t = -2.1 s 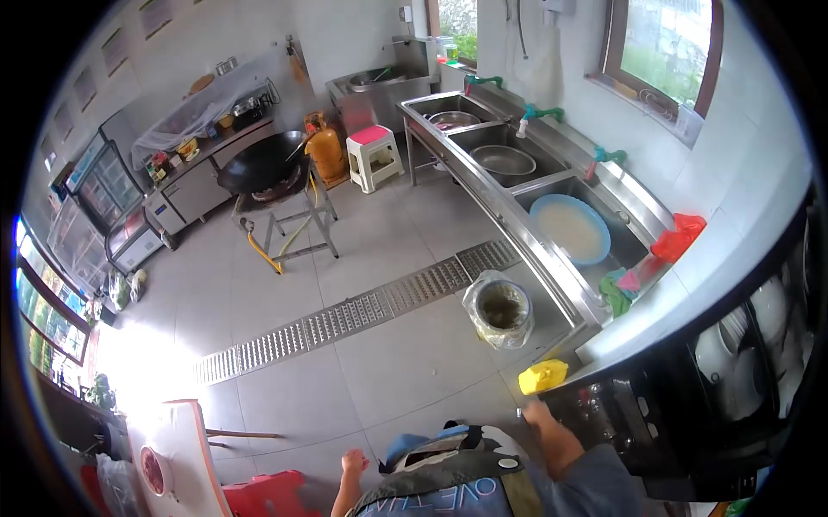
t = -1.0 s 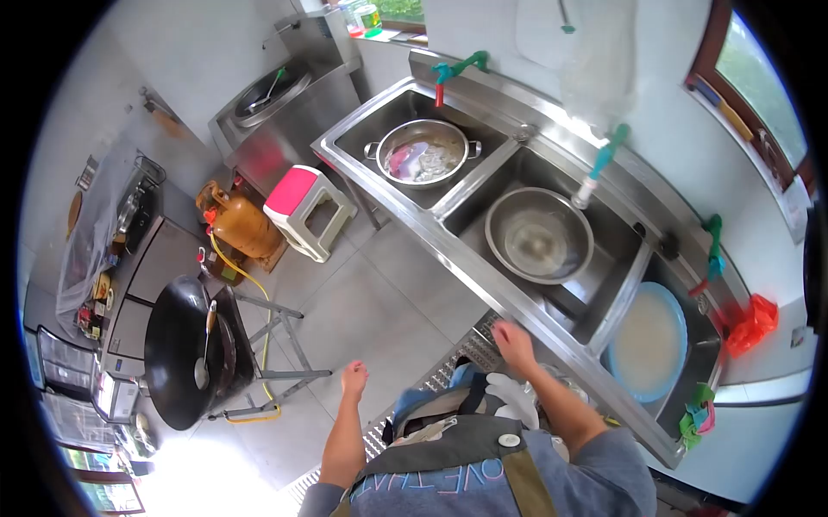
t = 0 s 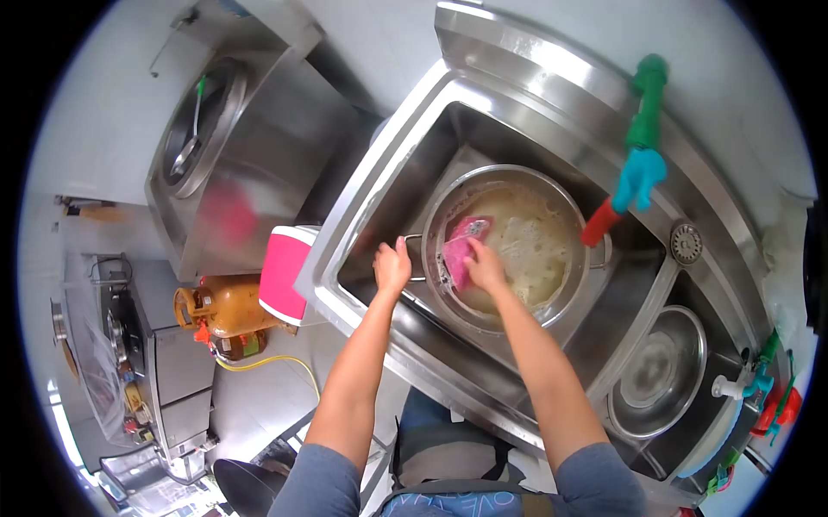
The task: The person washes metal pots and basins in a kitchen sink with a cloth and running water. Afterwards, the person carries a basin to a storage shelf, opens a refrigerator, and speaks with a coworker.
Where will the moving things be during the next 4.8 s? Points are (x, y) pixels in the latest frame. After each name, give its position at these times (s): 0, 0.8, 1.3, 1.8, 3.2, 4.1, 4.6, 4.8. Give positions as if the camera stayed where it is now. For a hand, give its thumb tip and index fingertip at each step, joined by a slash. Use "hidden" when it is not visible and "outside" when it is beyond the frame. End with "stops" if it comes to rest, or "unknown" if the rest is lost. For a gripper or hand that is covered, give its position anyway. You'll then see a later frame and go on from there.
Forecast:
pink dishcloth: (462, 251) (455, 296) (537, 193) (440, 269) (501, 180) (458, 261) (543, 285) (475, 313)
left hand: (401, 241)/(391, 251) (412, 229)/(408, 252) (415, 227)/(413, 251) (414, 225)/(414, 251) (413, 226)/(416, 244) (416, 229)/(414, 250) stops
right hand: (467, 261)/(471, 242) (460, 301)/(455, 291) (542, 196)/(545, 187) (446, 271)/(438, 259) (518, 199)/(512, 194) (468, 276)/(463, 263) (544, 301)/(546, 289) (487, 329)/(489, 310)

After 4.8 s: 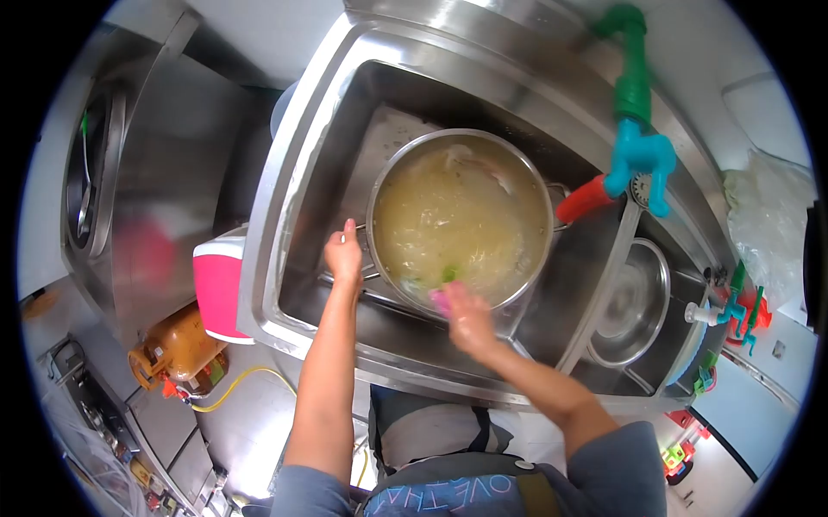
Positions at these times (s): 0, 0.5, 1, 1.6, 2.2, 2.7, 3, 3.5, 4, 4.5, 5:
pink dishcloth: (441, 301) (535, 209) (381, 165) (415, 190) (487, 205) (495, 295) (371, 247) (434, 189) stops
round steel basin: (630, 304) (630, 304) (630, 304) (630, 304) (630, 304) (630, 304) (630, 304) (630, 304) (617, 298) (640, 327) (669, 353)
left hand: (351, 220)/(355, 239) (350, 220)/(357, 237) (354, 216)/(356, 235) (352, 217)/(353, 238) (351, 217)/(353, 234) (350, 216)/(352, 234) (351, 214)/(352, 231) (462, 277)/(457, 265) (582, 316)/(575, 305) (591, 329)/(587, 323) (616, 353)/(611, 347)
right hand: (455, 308)/(452, 288) (542, 215)/(539, 203) (391, 165)/(389, 157) (416, 194)/(408, 188) (488, 203)/(475, 194) (480, 304)/(481, 286) (385, 264)/(380, 241) (622, 360)/(626, 353) (657, 321)/(658, 317) (682, 349)/(683, 348) (723, 361)/(725, 357)

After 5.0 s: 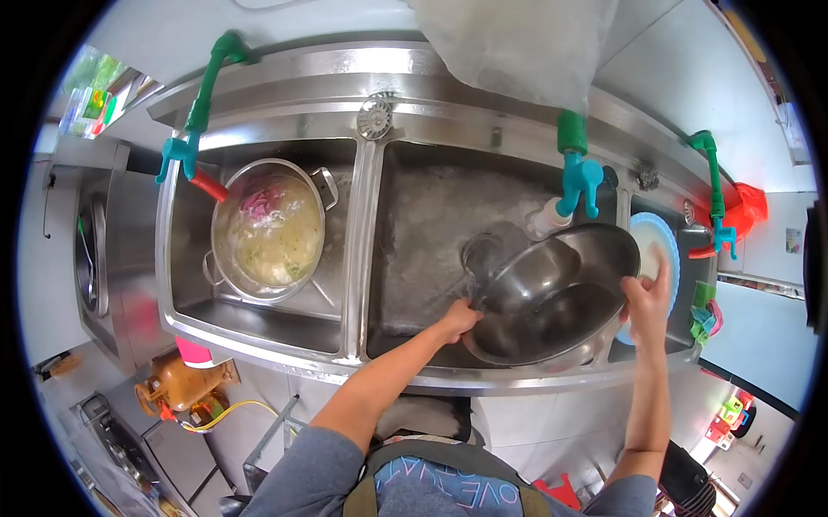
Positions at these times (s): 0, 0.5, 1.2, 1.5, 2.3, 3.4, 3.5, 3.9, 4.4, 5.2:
two-handled steel pot: (268, 230) (268, 230) (268, 230) (268, 230) (268, 230) (268, 230) (268, 230) (281, 229) (239, 226) (166, 244)
pink dishcloth: (261, 204) (261, 204) (261, 204) (261, 204) (261, 204) (261, 204) (261, 204) (271, 218) (253, 247) (302, 205)
round steel basin: (551, 296) (586, 334) (477, 249) (472, 249) (478, 247) (465, 256) stops
left hand: (482, 315)/(481, 310) (501, 357)/(492, 360) (428, 293)/(422, 279) (420, 294)/(414, 282) (422, 283)/(421, 280) (344, 323)/(350, 314) (268, 305)/(274, 296) (199, 256)/(206, 264) (164, 243)/(164, 257) (119, 275)/(124, 292)
right hand: (631, 277)/(635, 269) (645, 244)/(651, 271) (635, 201)/(622, 182) (604, 162)/(603, 163) (644, 161)/(604, 161) (398, 282)/(401, 267) (320, 293)/(315, 280) (269, 230)/(265, 210) (241, 231)/(239, 232) (288, 179)/(292, 195)

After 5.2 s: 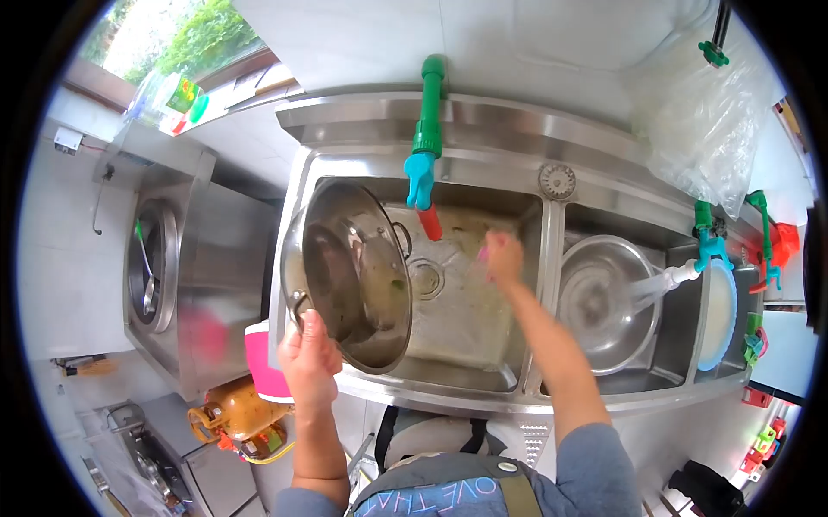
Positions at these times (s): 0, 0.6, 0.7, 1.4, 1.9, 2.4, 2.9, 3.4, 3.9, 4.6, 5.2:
two-handled steel pot: (349, 277) (378, 287) (378, 288) (399, 271) (418, 301) (448, 296) (431, 304) (432, 300) (475, 279) (415, 319) (432, 323)
pink dishcloth: (486, 252) (519, 169) stops
left hand: (314, 313)/(319, 336) (317, 292)/(321, 313) (321, 290)/(322, 312) (340, 261)/(338, 293) (342, 282)/(351, 298) (350, 336)/(336, 328) (500, 319)/(492, 284) (493, 326)/(495, 300) (393, 263)/(383, 243) (353, 366)/(363, 369) (363, 363)/(373, 368)
right hand: (493, 227)/(490, 242) (368, 186)/(403, 152) (379, 174)/(414, 151) (438, 169)/(436, 151) (471, 355)/(461, 362) (488, 355)/(486, 345) (478, 363)/(473, 358) (476, 355)/(475, 344) (510, 343)/(521, 316) (462, 304)/(460, 299) (431, 313)/(428, 300)

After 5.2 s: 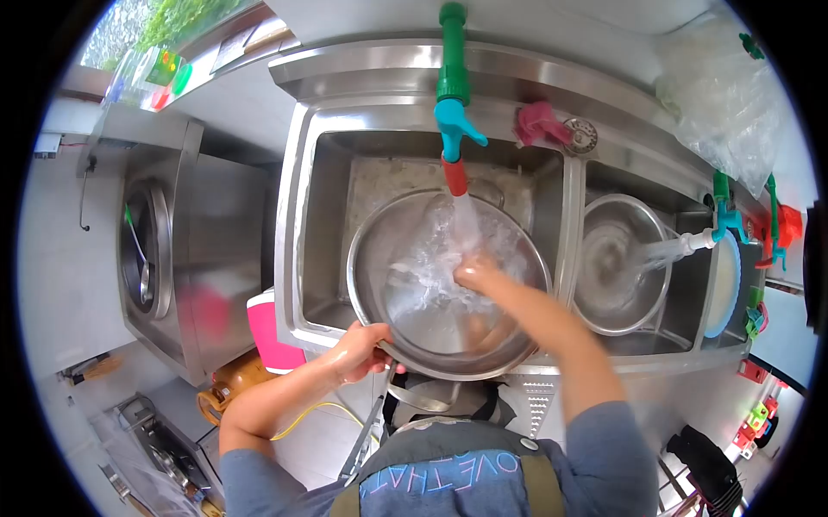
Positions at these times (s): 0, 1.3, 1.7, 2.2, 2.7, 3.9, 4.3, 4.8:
two-handled steel pot: (448, 283) (481, 290) (499, 292) (400, 342) (651, 354) (476, 264) (473, 266) (470, 270)
left hand: (389, 335)/(399, 339) (405, 308)/(403, 318) (475, 336)/(480, 341) (304, 237)/(337, 250) (383, 252)/(413, 257) (472, 241)/(473, 227) (453, 200)/(463, 202) (470, 215)/(470, 220)
right hand: (446, 272)/(443, 258) (579, 243)/(571, 228) (489, 198)/(550, 169) (423, 454)/(463, 435) (720, 495)/(723, 452) (510, 254)/(500, 242) (513, 274)/(501, 256) (518, 269)/(497, 253)

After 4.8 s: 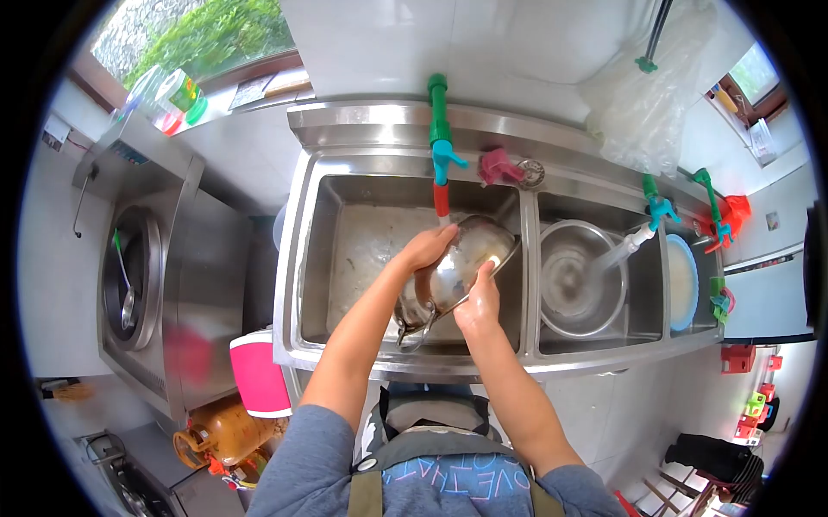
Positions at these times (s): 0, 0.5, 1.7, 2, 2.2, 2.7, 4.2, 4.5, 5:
two-handled steel pot: (455, 271) (456, 263) (445, 298) (463, 310) (491, 315) (531, 361) outside outside outside
teal tap handle with white nozzle: (662, 209) (662, 209) (662, 209) (662, 209) (662, 209) (662, 209) (662, 209) (664, 214) (646, 204)
left hand: (453, 227)/(451, 237) (399, 304)/(417, 302) (369, 301)/(382, 310) (371, 276)/(365, 278) (436, 177)/(403, 177) (464, 171)/(433, 160) (675, 246)/(648, 234) (696, 232)/(667, 221) (681, 213)/(653, 209)
right hand: (493, 261)/(475, 256) (509, 263)/(488, 260) (511, 309)/(496, 305) (526, 322)/(513, 327) (560, 335)/(542, 343) (584, 450)/(570, 422) outside outside outside

